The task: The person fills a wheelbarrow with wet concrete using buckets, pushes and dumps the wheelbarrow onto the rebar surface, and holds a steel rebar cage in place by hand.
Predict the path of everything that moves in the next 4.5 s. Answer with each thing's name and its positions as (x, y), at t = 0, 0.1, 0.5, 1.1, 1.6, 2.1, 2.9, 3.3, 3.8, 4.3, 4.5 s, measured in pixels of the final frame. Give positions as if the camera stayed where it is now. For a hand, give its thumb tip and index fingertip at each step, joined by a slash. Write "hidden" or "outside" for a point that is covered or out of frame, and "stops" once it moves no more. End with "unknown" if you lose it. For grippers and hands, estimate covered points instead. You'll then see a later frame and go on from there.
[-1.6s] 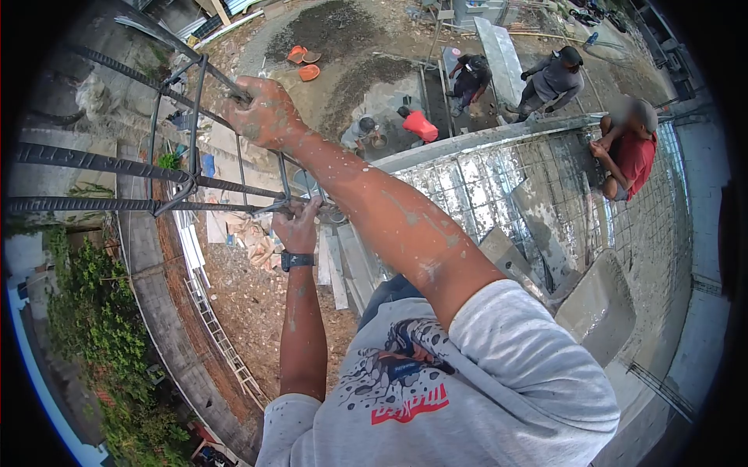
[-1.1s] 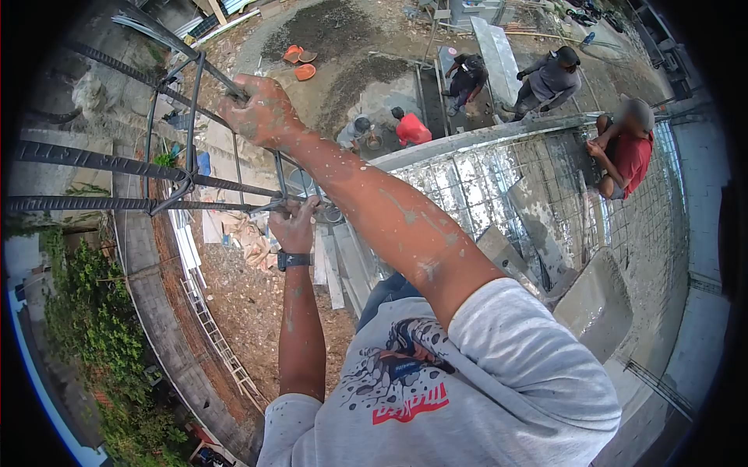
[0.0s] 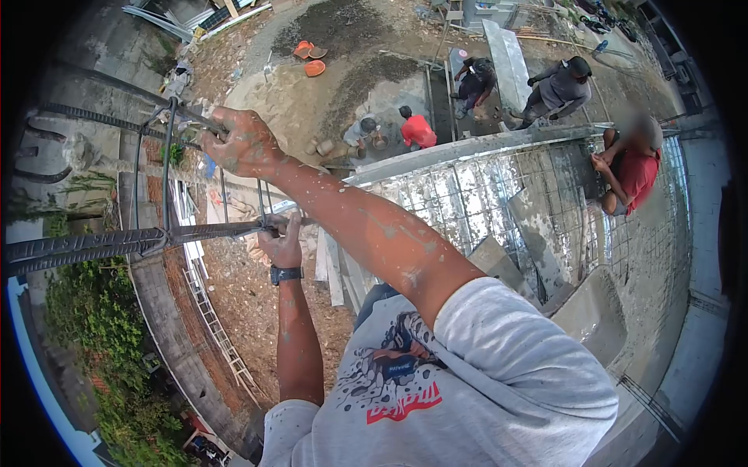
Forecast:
left hand: (296, 215)/(281, 221) (295, 214)/(280, 220) (291, 210)/(278, 213) (285, 206)/(272, 214) stops

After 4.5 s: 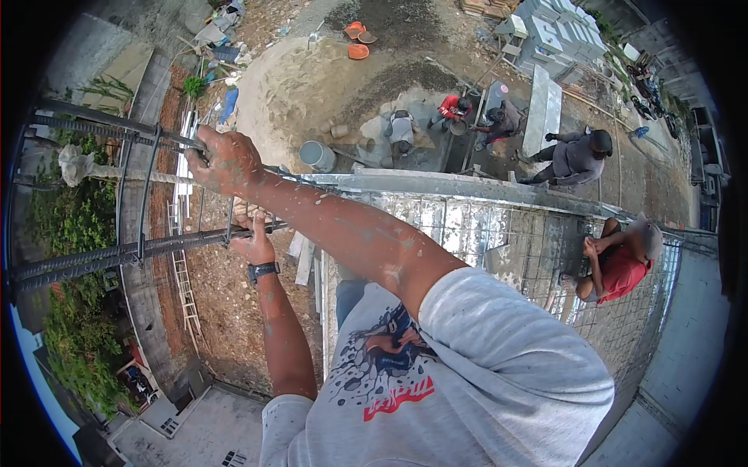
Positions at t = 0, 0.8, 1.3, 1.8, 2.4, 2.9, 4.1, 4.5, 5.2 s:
left hand: (258, 213)/(245, 214) (258, 214)/(243, 214) (259, 214)/(242, 211) (259, 214)/(246, 214) (267, 217)/(251, 220) (292, 250)/(265, 239) (507, 252)/(502, 241) (546, 212)/(543, 203) (540, 271)/(538, 259)
right hand: (193, 157)/(206, 147) (191, 157)/(205, 147) (190, 158)/(204, 146) (191, 157)/(203, 145) (191, 160)/(207, 136) (398, 251)/(410, 245) (460, 372)/(452, 371) (462, 359)/(450, 358) (471, 363)/(464, 360)

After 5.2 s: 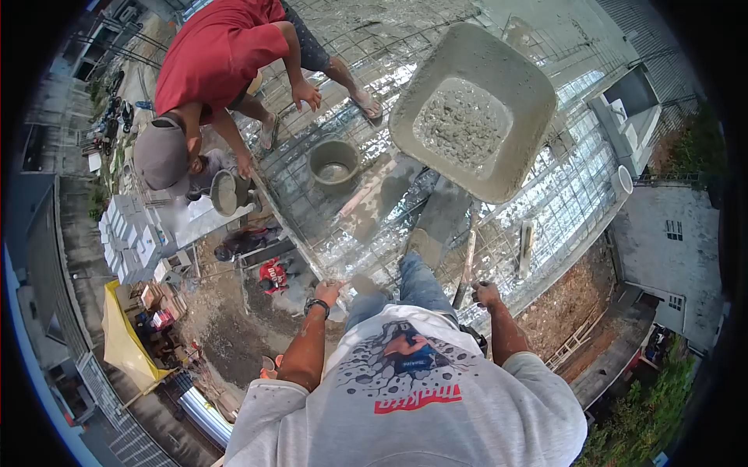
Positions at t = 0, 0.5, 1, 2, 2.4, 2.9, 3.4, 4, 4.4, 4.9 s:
left hand: (341, 282)/(334, 284) (367, 246)/(357, 245) (336, 271)/(327, 267) (314, 285)/(308, 282) (327, 267)/(317, 261) (353, 262)/(348, 263) (343, 301)/(340, 304) (300, 332)/(301, 335) (320, 322)/(320, 325) (321, 308)/(321, 311)
right hand: (472, 284)/(473, 287) (486, 259)/(485, 262) (457, 297)/(457, 302) (444, 304)/(447, 307) (451, 304)/(453, 308) (459, 247)/(462, 249) (377, 250)/(384, 250) (334, 275)/(342, 274) (346, 270)/(353, 271) (347, 251)/(355, 247)

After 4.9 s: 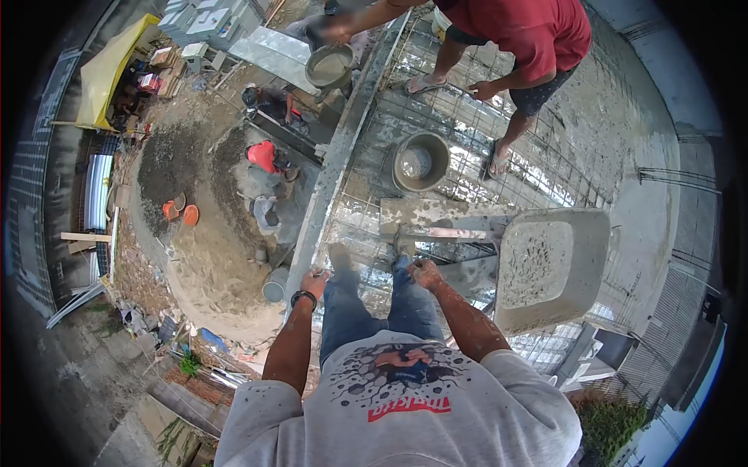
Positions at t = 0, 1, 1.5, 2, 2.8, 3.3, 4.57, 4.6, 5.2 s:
left hand: (327, 271)/(320, 270) (316, 248)/(308, 244) (311, 251)/(305, 249) (294, 264)/(287, 261) (306, 270)/(298, 266) (333, 241)/(324, 231) (299, 261)/(294, 264) (299, 262)/(294, 265) (294, 254)/(290, 259)
right hand: (408, 267)/(412, 268) (436, 333)/(433, 338) (438, 324)/(437, 326) (428, 321)/(428, 324) (455, 290)/(454, 293) (458, 291)/(456, 295) (434, 318)/(436, 319) (433, 317)/(436, 318) (430, 317)/(430, 320)

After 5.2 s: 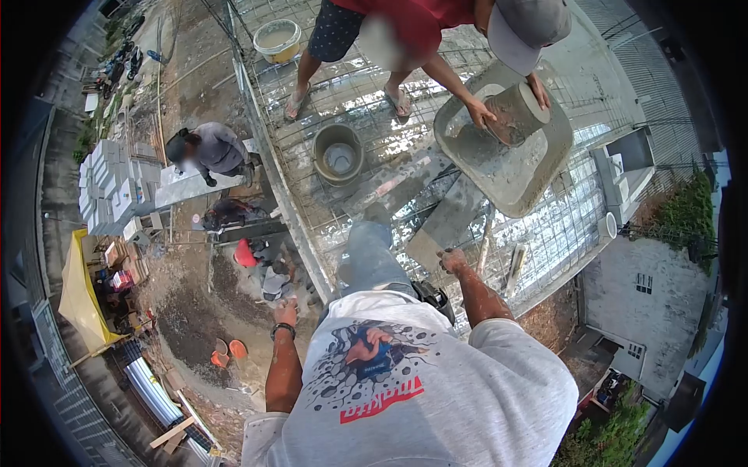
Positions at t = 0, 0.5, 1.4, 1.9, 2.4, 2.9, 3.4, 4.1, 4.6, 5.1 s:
stack of cement-coated buckets: (338, 154) (338, 154) (329, 153) (318, 155) (310, 188) (303, 199) (255, 334) (292, 410) (292, 410) hidden
left hand: (293, 294)/(294, 300) (315, 281)/(315, 286) (357, 259)/(365, 262) (345, 276)/(351, 279) (340, 259)/(346, 263) (300, 234)/(313, 234) (275, 404)/(274, 390) (381, 375)/(395, 366) (330, 374)/(337, 376) (347, 283)/(343, 288)
right hand: (436, 253)/(440, 256) (399, 184)/(403, 189) (347, 152)/(345, 158) (332, 156)/(332, 160) (327, 188)/(328, 192) (319, 198)/(322, 202) (267, 351)/(271, 350) (326, 286)/(321, 274) (322, 307)/(325, 300) (481, 246)/(486, 248)

